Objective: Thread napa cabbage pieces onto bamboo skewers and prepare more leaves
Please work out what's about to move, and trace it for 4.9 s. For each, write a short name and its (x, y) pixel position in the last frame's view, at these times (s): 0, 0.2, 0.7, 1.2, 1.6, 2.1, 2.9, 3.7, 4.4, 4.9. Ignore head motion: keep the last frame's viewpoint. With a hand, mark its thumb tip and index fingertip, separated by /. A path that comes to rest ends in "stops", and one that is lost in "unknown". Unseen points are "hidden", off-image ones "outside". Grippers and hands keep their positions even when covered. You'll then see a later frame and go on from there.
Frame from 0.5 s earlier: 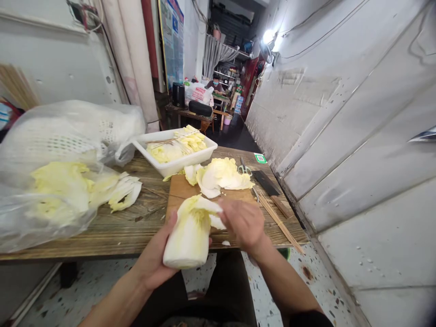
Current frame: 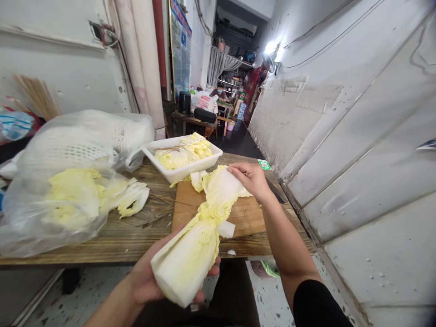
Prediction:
napa cabbage head: (186, 257) (189, 246) (176, 274) (186, 261) (198, 275) (199, 234) (185, 245) (202, 224) (189, 255) (196, 226)
broad cabbage leaf: (222, 190) (227, 183) (244, 170) (228, 178) hidden hidden hidden hidden hidden hidden
broad cabbage leaf: hidden hidden (170, 241) (178, 241) (203, 210) (207, 183) hidden hidden hidden hidden
broad cabbage leaf: hidden hidden hidden hidden hidden hidden (212, 216) (209, 178) hidden hidden
broad cabbage leaf: hidden hidden hidden hidden hidden hidden hidden hidden (213, 195) (209, 170)
left hand: (191, 231)/(214, 242) (186, 226)/(210, 226) (177, 225)/(208, 250) (189, 224)/(206, 232) (202, 237)/(223, 260) (183, 218)/(185, 204) (183, 221)/(198, 219) (178, 212)/(183, 198) (188, 225)/(208, 232) (187, 215)/(182, 199)
right hand: (229, 168)/(225, 171) (236, 162)/(231, 164) (257, 146)/(252, 148) (188, 239)/(184, 206) (202, 185)/(215, 157) (189, 291)/(202, 203) (225, 216)/(215, 204) (188, 282)/(208, 201) (225, 187)/(219, 193) (188, 278)/(198, 204)

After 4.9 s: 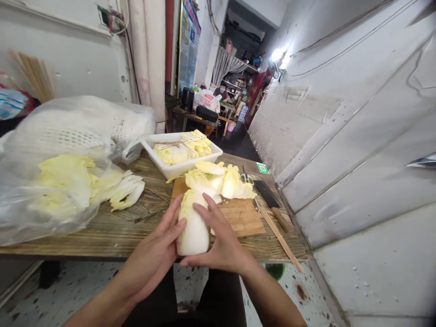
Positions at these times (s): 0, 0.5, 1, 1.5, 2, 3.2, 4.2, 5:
napa cabbage head: (193, 225) (194, 238) (178, 246) (188, 226) (183, 241) (186, 249) (188, 237) (175, 230)
pale yellow cabbage leaf: hidden (204, 237) (228, 161) (206, 172) hidden hidden hidden hidden
pale yellow cabbage leaf: hidden hidden hidden hidden (204, 219) (208, 181) hidden hidden
left hand: (184, 213)/(180, 196) (187, 221)/(193, 210) (183, 225)/(198, 231) (179, 206)/(191, 199) (184, 216)/(198, 214) (187, 220)/(203, 218) (178, 204)/(203, 206) (173, 205)/(193, 207)
right hand: (180, 279)/(197, 203) (187, 284)/(209, 214) (242, 152)/(236, 162) (178, 273)/(197, 208) (212, 229)/(208, 212) (186, 282)/(205, 209) (187, 275)/(188, 215) (216, 168)/(221, 162)

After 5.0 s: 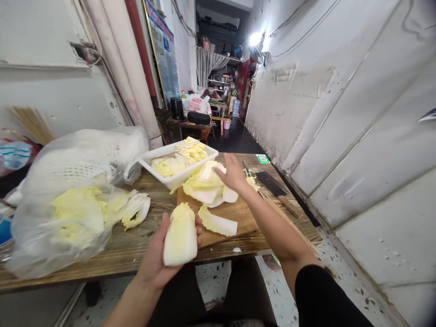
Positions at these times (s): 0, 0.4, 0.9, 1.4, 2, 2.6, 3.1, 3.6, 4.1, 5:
napa cabbage head: (181, 236) (197, 229) (189, 240) (182, 235) (186, 226) (191, 238) (178, 228) (175, 231) (188, 226) (184, 223)
small oval cabbage leaf: hidden hidden hidden hidden hidden hidden (205, 171) (226, 197) stops
pale yellow cabbage leaf: hidden hidden (206, 232) (207, 181) (203, 174) hidden hidden hidden hidden hidden
left hand: (174, 213)/(194, 211) (182, 212)/(197, 205) (185, 219)/(195, 211) (180, 221)/(195, 219) (181, 217)/(188, 205) (185, 219)/(193, 212) (168, 215)/(184, 208) (176, 214)/(183, 209) (175, 214)/(189, 203) (170, 219)/(169, 199)
right hand: (209, 169)/(215, 163) (194, 276)/(216, 207) (207, 261)/(207, 222) (214, 162)/(213, 168) (201, 188)/(203, 169) (194, 266)/(188, 210) (210, 160)/(203, 169) (181, 256)/(169, 213) (207, 171)/(216, 156) (195, 251)/(194, 213)

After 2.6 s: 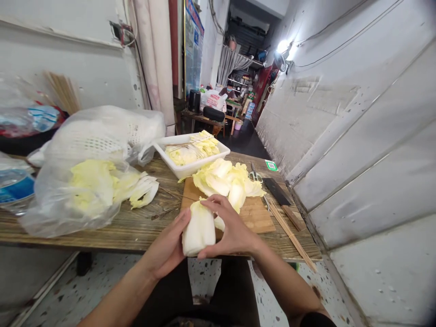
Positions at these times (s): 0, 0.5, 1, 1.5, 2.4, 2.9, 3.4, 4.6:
napa cabbage head: (198, 230) (187, 218) (186, 220) (196, 217) (197, 213) (190, 222) (188, 223) (188, 235)
small oval cabbage leaf: hidden (219, 168) (237, 197) stops
small inner cabbage leaf: hidden hidden hidden hidden hidden (194, 218) hidden (215, 165)
left hand: (195, 210)/(202, 205) (178, 203)/(194, 199) (186, 203)/(192, 199) (185, 203)/(199, 195) (183, 208)/(182, 187) (186, 210)/(196, 200) (187, 209)/(200, 210) (194, 218)/(203, 218)
right hand: (199, 259)/(200, 202) (227, 157)/(217, 164) (189, 246)/(184, 201) (223, 167)/(232, 154) (202, 243)/(207, 206) (209, 234)/(202, 212) unknown

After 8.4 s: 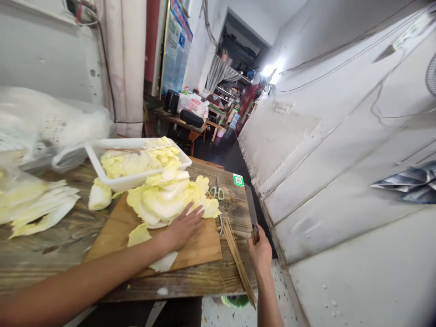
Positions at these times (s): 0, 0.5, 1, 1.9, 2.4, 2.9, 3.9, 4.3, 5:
cleaver with wooden handle: (251, 207) (254, 247) (245, 261) (212, 240) (211, 244) (205, 244) (132, 243) (130, 249) (215, 243)
long cut cabbage leaf strip: (154, 252) (154, 252) (148, 250) (87, 220) (80, 222) stops
small oval cabbage leaf: (179, 219) (179, 219) (179, 219) (179, 219) (177, 207) (141, 245) (132, 247) (130, 246) (56, 221)
left hand: (193, 229)/(205, 224) (185, 213)/(191, 213) (139, 271)/(151, 260) (65, 239)/(94, 229) (183, 221)/(180, 216) (118, 253)/(136, 248) (110, 279)/(131, 268) (110, 275)/(127, 269) (69, 240)/(89, 227)
right hand: (252, 239)/(257, 226) (244, 290)/(246, 281) (238, 305)/(230, 325) (216, 278)/(214, 283) (217, 283)/(213, 288) (211, 284)/(207, 288) (157, 265)/(163, 282) (152, 272)/(161, 278) (221, 268)/(223, 284)

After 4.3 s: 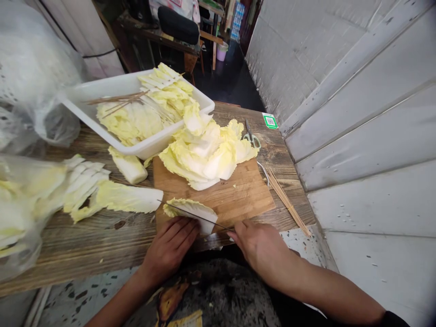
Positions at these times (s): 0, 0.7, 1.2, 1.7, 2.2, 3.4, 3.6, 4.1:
cleaver with wooden handle: (194, 215) (270, 198) (248, 212) (273, 192) (213, 209) (248, 203) stops
small oval cabbage leaf: (192, 213) (107, 208) (127, 194) stops
small cabbage leaf sliver: hidden (238, 187) (248, 189) (281, 173) (282, 162) stops
small pale cabbage leaf piece: hidden hidden hidden (210, 180) (205, 213) (204, 206) (209, 207) (208, 210)
left hand: (189, 238)/(200, 230) (133, 218)/(144, 206) (205, 186)/(208, 178) (204, 179)/(206, 173) (183, 226)/(194, 217) (199, 231)/(206, 218) (207, 235)/(214, 220) (187, 225)/(202, 221)
right hand: (226, 234)/(235, 236) (286, 221)/(288, 231) (273, 229)/(278, 239) (292, 218)/(294, 230) (251, 234)/(256, 239) (275, 231)/(276, 244) stops

